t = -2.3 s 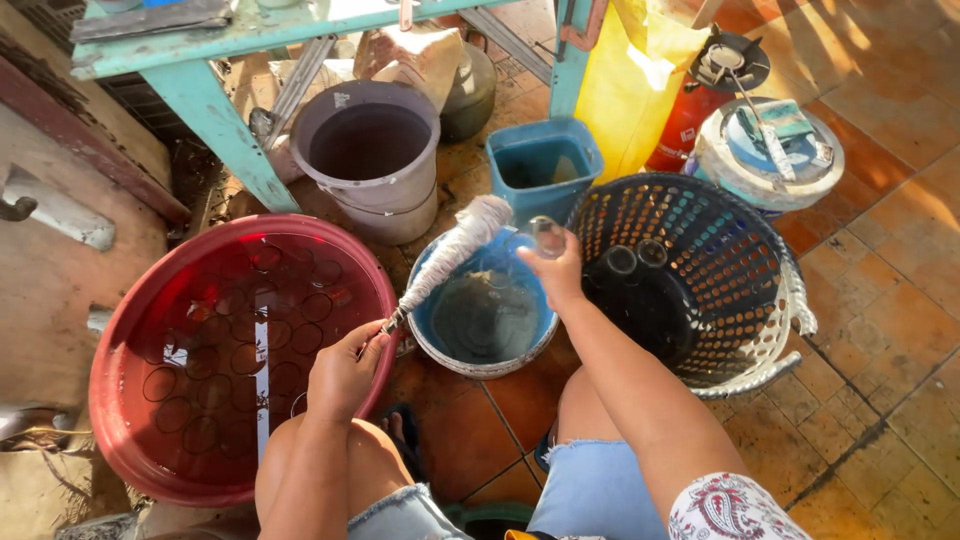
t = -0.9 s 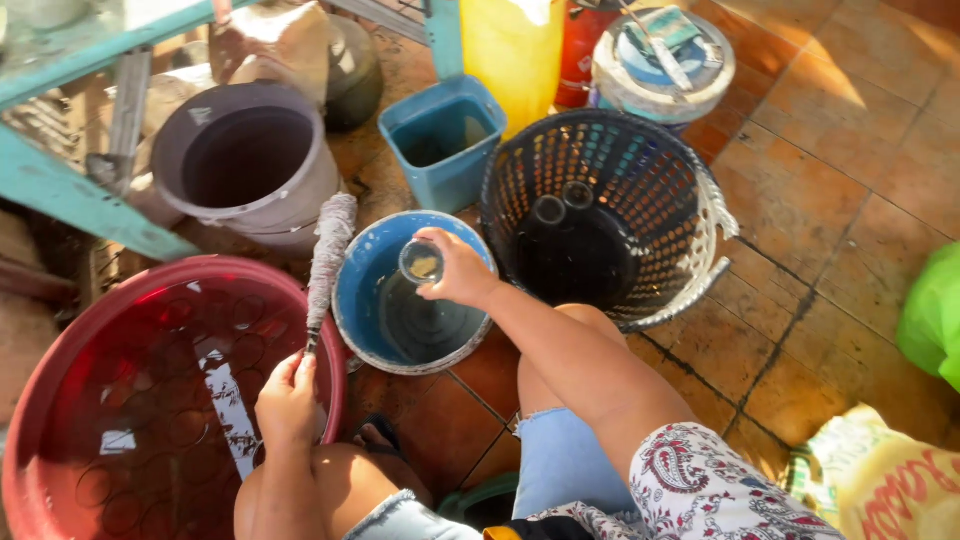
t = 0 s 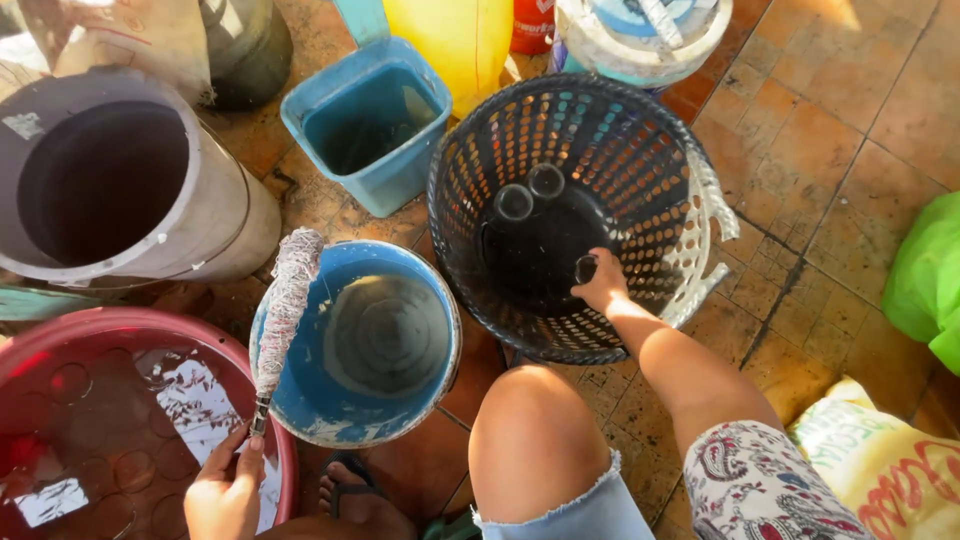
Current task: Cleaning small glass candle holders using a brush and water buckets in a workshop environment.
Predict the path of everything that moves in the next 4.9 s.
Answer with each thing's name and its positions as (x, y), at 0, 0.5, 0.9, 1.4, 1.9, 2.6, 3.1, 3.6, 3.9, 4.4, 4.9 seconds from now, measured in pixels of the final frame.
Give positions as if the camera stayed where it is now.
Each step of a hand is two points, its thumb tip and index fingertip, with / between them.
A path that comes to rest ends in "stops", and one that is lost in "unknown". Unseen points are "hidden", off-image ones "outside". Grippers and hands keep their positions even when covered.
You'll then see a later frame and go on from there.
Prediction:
cloth-wrapped bottle brush: (278, 337) (288, 332) (296, 324) (302, 330) (271, 353) (158, 379) (198, 373) (211, 375) (229, 381) (220, 374) (301, 397)
clear glass candle holder: (586, 270) (563, 281) stops
clear glass candle holder: (513, 204) (513, 204) (513, 204) (502, 217) (488, 207) (371, 310) (366, 325) (384, 339) (385, 338) (384, 368) (366, 346)
left hand: (255, 440)/(247, 430) (263, 433)/(254, 423) (267, 430)/(262, 417) (275, 426)/(269, 425) (252, 462)/(249, 448) (186, 491)/(182, 470) (208, 485)/(206, 466) (214, 477)/(211, 463) (218, 484)/(221, 470) (258, 486)/(239, 471) (279, 463)/(289, 451)
right hand: (572, 289)/(592, 251) (557, 306)/(561, 262) (519, 242)/(519, 192) (517, 243)/(492, 207) (536, 218)/(508, 225) (396, 350)/(382, 283) (373, 367)/(387, 308) (380, 317)/(375, 342) (384, 313)/(374, 339) (374, 339)/(385, 372) (360, 350)/(358, 351)

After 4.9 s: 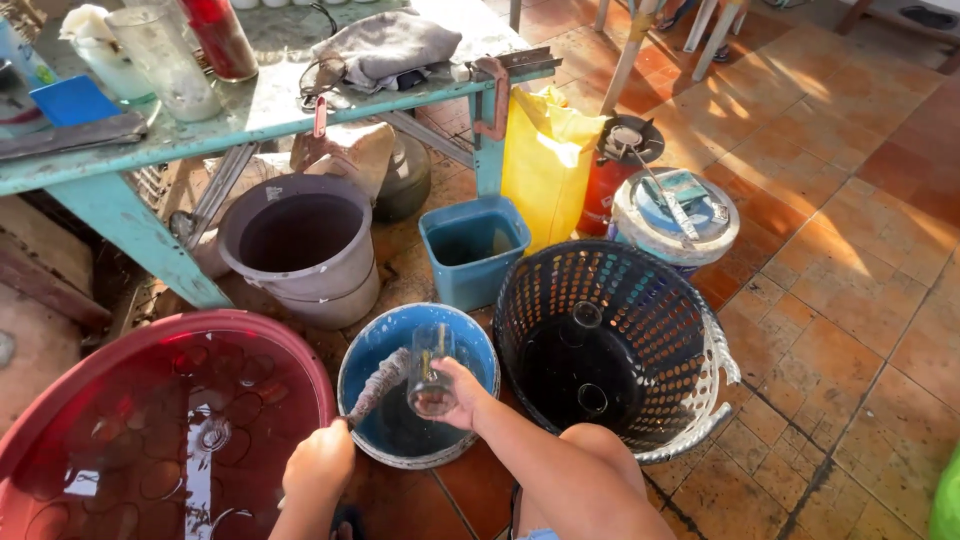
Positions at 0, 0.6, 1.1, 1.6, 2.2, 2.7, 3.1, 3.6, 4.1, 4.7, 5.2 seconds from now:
cloth-wrapped bottle brush: (370, 395) (357, 413) (382, 420) (386, 404) (366, 406) (376, 407) (388, 392) (394, 397) (388, 404) (381, 381) (397, 422)
clear glass candle holder: (430, 370) (435, 360) (437, 362) (430, 362) (424, 340) (440, 342) (431, 354) (435, 351) (433, 346) (437, 348) (445, 338)
left hand: (339, 436)/(343, 437) (342, 499)/(350, 489) (344, 498)/(356, 447) (353, 485)/(361, 435) (341, 457)/(351, 427) (356, 471)/(355, 432) (365, 463)/(364, 418) (364, 474)/(364, 426) (355, 487)/(356, 439) (358, 454)/(354, 415) (393, 426)/(383, 435)
right hand: (430, 364)/(422, 374) (456, 328)/(428, 352) (452, 330)/(425, 354) (444, 331)/(410, 347) (446, 335)/(422, 329) (463, 321)/(446, 326) (443, 332)/(428, 347) (449, 332)/(416, 342) (445, 336)/(426, 326) (448, 331)/(430, 334) (471, 313)/(442, 324)

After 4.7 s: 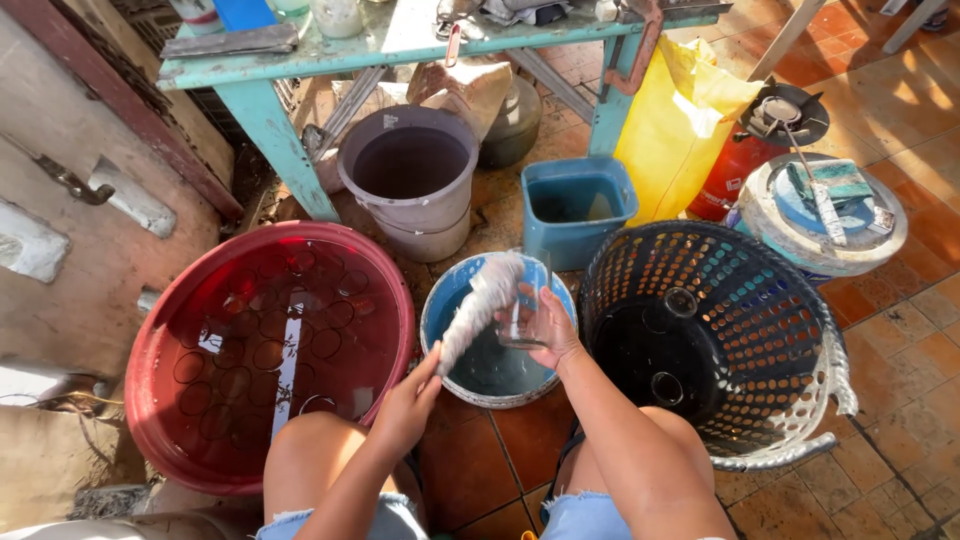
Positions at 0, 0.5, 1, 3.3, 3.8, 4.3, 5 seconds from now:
cloth-wrapped bottle brush: (468, 320) (470, 362) (481, 352) hidden hidden (480, 327) (466, 311)
clear glass candle holder: (525, 301) (535, 294) (538, 301) (524, 329) (521, 326) (517, 331) (521, 306)
left hand: (437, 380)/(439, 345) (467, 365)/(455, 371) (436, 414)/(446, 371) unknown
right hand: (540, 288)/(520, 287) (566, 275)/(534, 280) (559, 283)/(544, 280) (562, 286)/(537, 292) (537, 287)/(513, 309) (544, 289)/(512, 303) (550, 277)/(528, 279)

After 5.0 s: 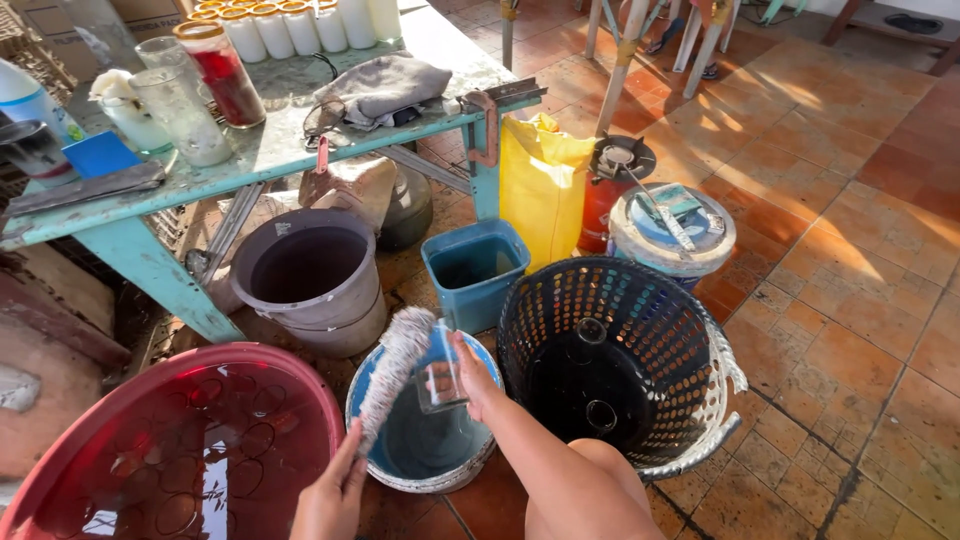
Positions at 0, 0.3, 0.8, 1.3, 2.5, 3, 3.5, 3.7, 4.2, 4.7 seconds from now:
cloth-wrapped bottle brush: (382, 387) (403, 412) (397, 416) (406, 431) (326, 395) (363, 366) (395, 395) (403, 385) (454, 378) (434, 385)
clear glass candle holder: (438, 368) (443, 352) (449, 356) (444, 346) (441, 340) (432, 353) (426, 367) (429, 351) (467, 323) (455, 333)
left hand: (361, 462)/(355, 419) (367, 495)/(370, 448) (359, 505)/(360, 457) (367, 518)/(370, 468) (290, 469)/(299, 427) (313, 383)/(349, 367) (345, 446)/(360, 406) (367, 458)/(368, 418) (433, 450)/(434, 405) (422, 458)/(401, 415)
right hand: (456, 332)/(441, 340) (465, 328)/(459, 325) (465, 327)/(448, 326) (469, 331)/(432, 328) (430, 383)/(451, 323) (432, 394)/(443, 330) (432, 398)/(438, 325) (431, 380)/(468, 296) (494, 304)/(458, 300) (468, 313)/(467, 303)

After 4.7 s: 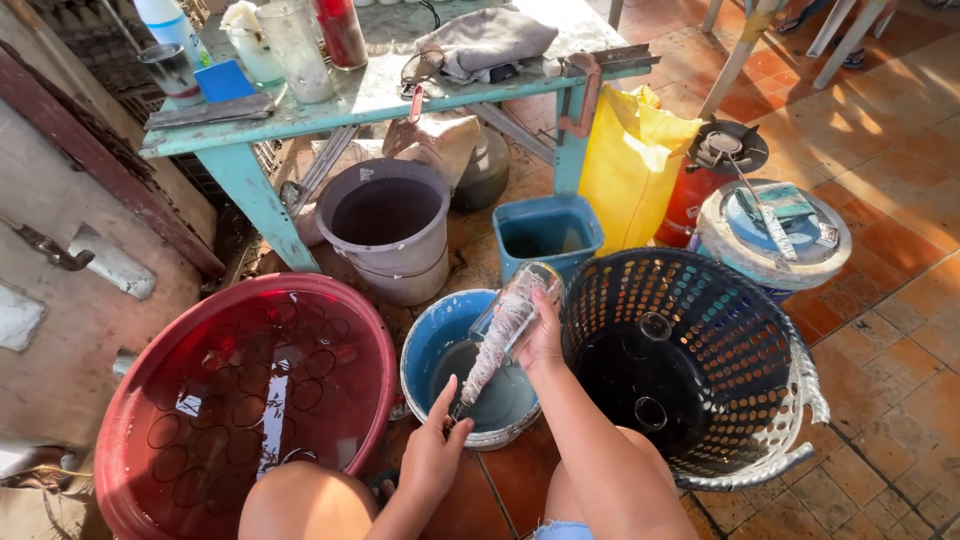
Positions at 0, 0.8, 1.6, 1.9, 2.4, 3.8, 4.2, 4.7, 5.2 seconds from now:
cloth-wrapped bottle brush: (489, 354) (485, 357) (471, 383) (460, 393) (454, 381) (497, 381) (486, 366) (479, 367) (489, 370)
clear glass candle holder: (518, 307) (515, 312) (535, 311) (536, 310) (541, 312) (519, 315) (510, 316) stops
left hand: (468, 421)/(453, 376) (440, 411)/(451, 379) (418, 452)/(421, 432) (406, 465)/(403, 446) (392, 445)/(401, 423) (463, 438)/(480, 416) (476, 438)/(468, 453) (436, 426)/(438, 402) (457, 435)/(467, 416)
right hand: (535, 289)/(534, 279) (528, 293)/(535, 287) (554, 290)/(560, 284) (553, 288)/(562, 291) (559, 291)/(568, 284) (552, 304)/(524, 277) (533, 300)/(508, 287) (526, 299)/(517, 290) (525, 298)/(525, 284)

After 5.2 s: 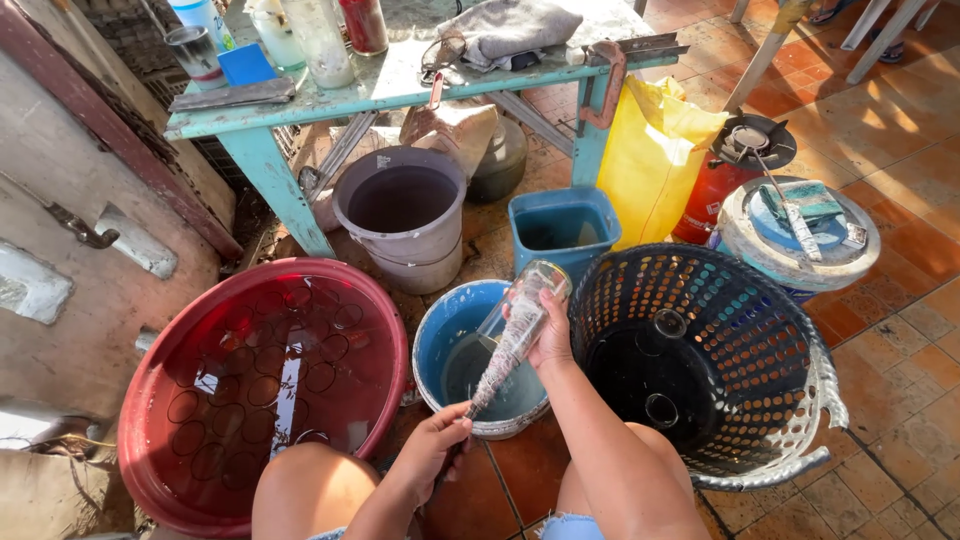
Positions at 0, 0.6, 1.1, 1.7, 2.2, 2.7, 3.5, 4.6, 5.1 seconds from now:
cloth-wrapped bottle brush: (502, 360) (508, 356) (508, 358) (517, 357) (500, 351) (480, 368) (430, 349) (441, 293) (447, 284)
clear glass candle holder: (525, 307) (533, 303) (531, 305) (536, 303) (548, 300) (561, 293) (559, 308) (489, 384) (503, 318)
left hand: (469, 422)/(479, 404) (472, 425)/(475, 386) (484, 438)/(497, 426) (486, 440)/(490, 400) (456, 421)/(459, 410) (424, 439)/(416, 429) (357, 401)/(366, 385) (398, 353)/(397, 335) (405, 350)/(402, 333)
right hand: (541, 290)/(541, 275) (552, 290)/(528, 279) (554, 293)/(540, 268) (565, 292)/(549, 268) (573, 284)/(558, 273) (586, 286)/(592, 266) (575, 284)/(599, 301) (493, 348)/(512, 380) (477, 330)/(519, 299)

